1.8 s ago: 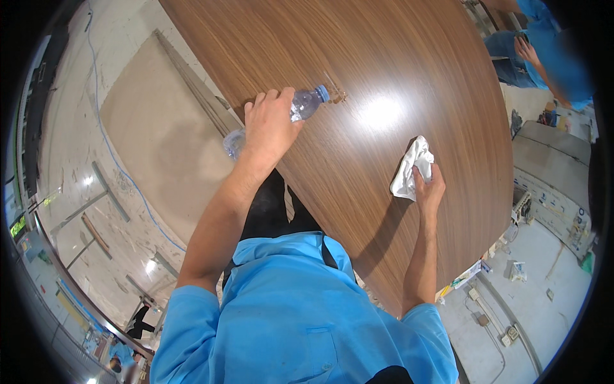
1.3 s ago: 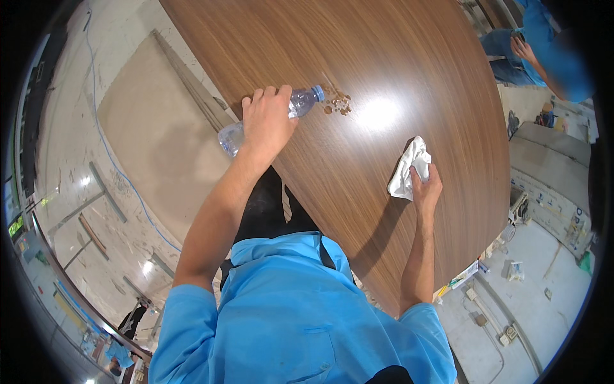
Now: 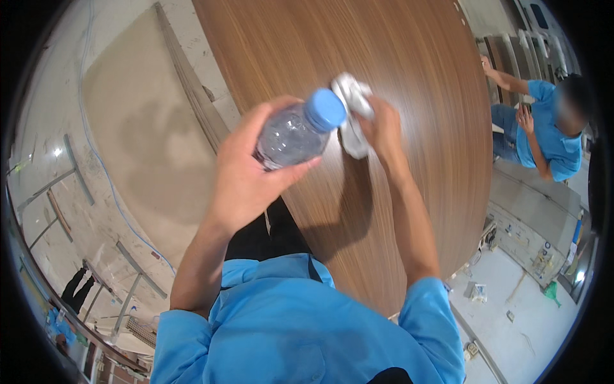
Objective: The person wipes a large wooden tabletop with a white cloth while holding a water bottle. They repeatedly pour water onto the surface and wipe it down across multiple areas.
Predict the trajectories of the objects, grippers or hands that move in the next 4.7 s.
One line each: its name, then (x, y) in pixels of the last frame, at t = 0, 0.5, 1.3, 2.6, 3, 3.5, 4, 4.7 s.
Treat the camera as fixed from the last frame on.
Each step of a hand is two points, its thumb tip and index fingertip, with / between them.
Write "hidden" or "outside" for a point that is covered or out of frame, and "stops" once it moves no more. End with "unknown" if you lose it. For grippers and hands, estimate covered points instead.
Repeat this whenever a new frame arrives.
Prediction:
clear plastic water bottle with blue cap: (291, 137) (258, 153) (234, 147) (219, 117) (216, 121) (217, 117) (262, 62) (338, 40)
white cloth: (352, 113) (361, 128) (352, 97) (355, 112) (349, 94) (309, 148) (372, 87) (389, 85)
left hand: (313, 162)/(294, 106) (289, 181)/(260, 103) (270, 172)/(233, 108) (254, 131)/(216, 77) (260, 141)/(219, 79) (256, 134)/(215, 74) (300, 81)/(256, 31) (369, 55)/(325, 17)
right hand: (354, 110)/(360, 98) (359, 114)/(364, 102) (357, 104)/(367, 101) (364, 113)/(361, 105) (362, 117)/(362, 102) (320, 126)/(317, 115) (375, 96)/(375, 86) (393, 95)/(393, 85)

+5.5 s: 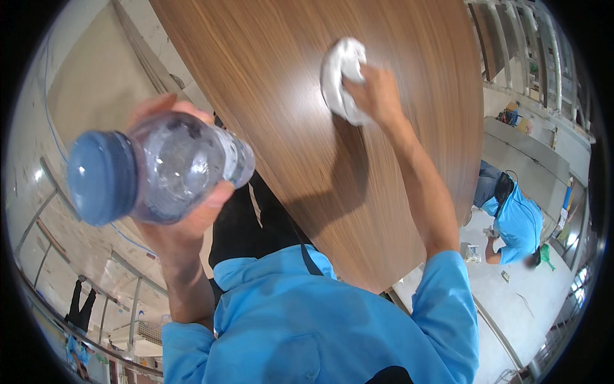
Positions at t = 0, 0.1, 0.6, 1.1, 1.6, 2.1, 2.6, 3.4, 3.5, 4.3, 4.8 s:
clear plastic water bottle with blue cap: (178, 166) (148, 180) (117, 206) (113, 190) (102, 189) (105, 213) (126, 210) (288, 201) (287, 209) (237, 219) (213, 229)
white cloth: (343, 81) (351, 115) (312, 80) (334, 117) (333, 133) (330, 150) (318, 116) (345, 110) (346, 125) (335, 148) (321, 133)
left hand: (246, 183)/(172, 100) (198, 193)/(137, 114) (161, 225)/(104, 148) (153, 207)/(98, 124) (135, 203)/(89, 128) (142, 227)/(90, 150) (167, 228)/(112, 156) (308, 229)/(281, 176) (307, 232)/(279, 182) (267, 235)/(236, 183) (246, 241)/(211, 192)
right hand: (348, 87)/(355, 85) (342, 97)/(349, 96) (318, 88)/(329, 90) (326, 93)/(330, 97) (332, 114)/(331, 113) (327, 124)/(327, 123) (327, 121)/(336, 122) (340, 127)/(340, 108) (342, 133)/(340, 114) (344, 170)/(332, 147) (335, 167)/(320, 143)

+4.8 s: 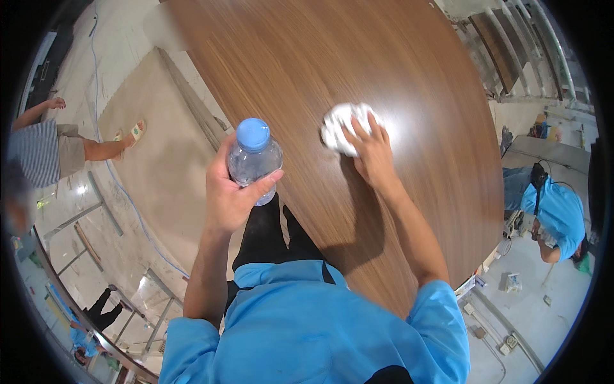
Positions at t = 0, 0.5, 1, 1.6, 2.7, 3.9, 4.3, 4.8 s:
clear plastic water bottle with blue cap: (255, 163) (239, 178) (237, 177) (228, 179) (230, 172) (218, 172) (221, 170) (221, 166)
white cloth: (348, 128) (356, 147) (336, 117) (348, 126) (362, 143) (343, 116) (354, 130) (346, 115)
left hand: (281, 176)/(258, 134) (263, 185)/(237, 145) (262, 187)/(236, 147) (253, 185)/(227, 150) (256, 183)/(231, 144) (247, 184)/(217, 137) stops
right hand: (363, 159)/(348, 135) (366, 160)/(346, 139) (352, 127)/(348, 110) (355, 121)/(349, 103) (350, 131)/(362, 130) (342, 115)/(358, 115) stops

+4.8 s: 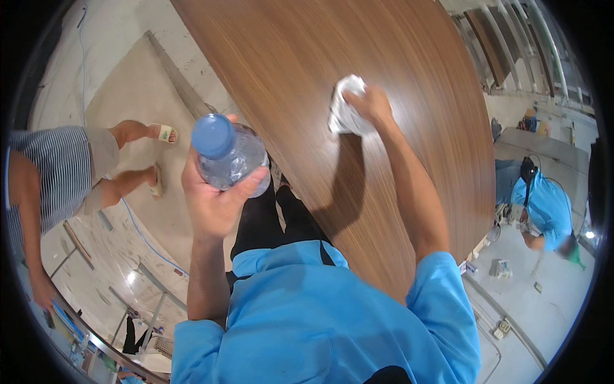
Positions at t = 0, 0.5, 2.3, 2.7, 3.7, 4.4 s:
clear plastic water bottle with blue cap: (234, 158) (262, 140) (294, 120) (300, 119) (314, 114) (313, 117)
white cloth: (348, 106) (374, 122) (372, 98) (376, 110) (383, 115) (381, 108)
left hand: (265, 172)/(230, 121) (297, 158)/(262, 100) (325, 138)/(286, 79) (328, 140)/(297, 82) (342, 129)/(289, 70) (343, 134)/(293, 75)
right hand: (348, 106)/(364, 108) (367, 112)/(380, 115) (371, 99)/(382, 101) (371, 105)/(381, 109) (386, 120)/(394, 126) (380, 108)/(391, 117)

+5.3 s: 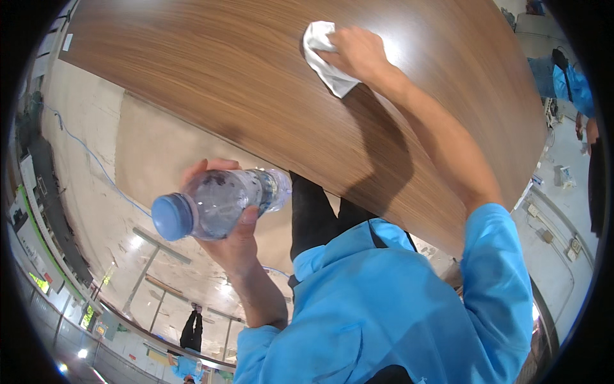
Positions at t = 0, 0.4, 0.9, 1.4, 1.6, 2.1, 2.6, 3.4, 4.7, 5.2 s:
clear plastic water bottle with blue cap: (225, 202) (207, 191) (208, 190) (293, 165) (292, 167) (287, 153) (256, 143) (260, 179) (200, 198) (198, 186)
white cloth: (327, 59) (251, 31) (493, 184) (418, 121) (421, 122) (424, 128) (426, 134) (389, 122) (381, 126) (477, 79)
left hand: (259, 206)/(197, 162) (224, 198)/(170, 162) (215, 201)/(164, 149) (311, 175)/(294, 144) (312, 164)/(304, 135) (306, 148)/(294, 118) (274, 133)/(254, 109) (295, 182)/(239, 138) (236, 200)/(184, 164) (232, 193)/(180, 147)
right hand: (328, 59)/(348, 60) (255, 46)/(266, 49) (493, 176)/(500, 172) (424, 123)/(426, 106) (428, 122)/(431, 104) (429, 127)/(431, 110) (421, 129)/(424, 112) (371, 110)/(355, 97) (362, 112)/(356, 99) (472, 82)/(473, 73)

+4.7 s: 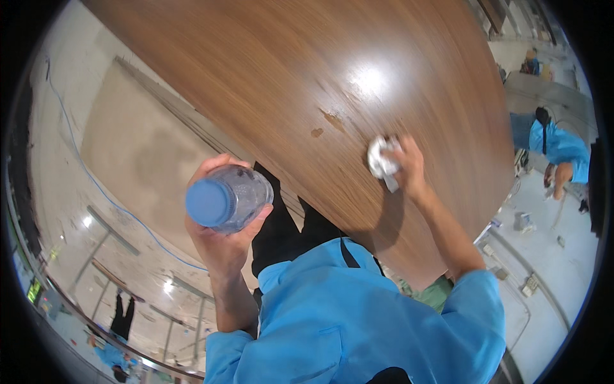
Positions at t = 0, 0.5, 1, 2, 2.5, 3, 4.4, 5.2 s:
clear plastic water bottle with blue cap: (233, 198) (250, 186) (247, 198) (234, 281) (222, 267) (206, 272) (135, 238) (93, 167)
white cloth: (384, 160) (466, 135) (474, 146) (366, 141) (375, 126) (412, 40) (258, 105) (139, 24)
left hand: (274, 207)/(221, 156) (289, 200)/(232, 137) (272, 224)/(194, 130) (275, 301)/(177, 229) (264, 273)/(185, 218) (241, 281)/(176, 234) (152, 236)/(122, 214) (104, 161)/(90, 153)
right hand: (370, 145)/(369, 133) (461, 136)/(463, 129) (472, 143)/(474, 141) (367, 133)/(361, 118) (380, 115)/(368, 105) (416, 40)/(419, 28) (269, 120)/(240, 87) (146, 34)/(124, 18)

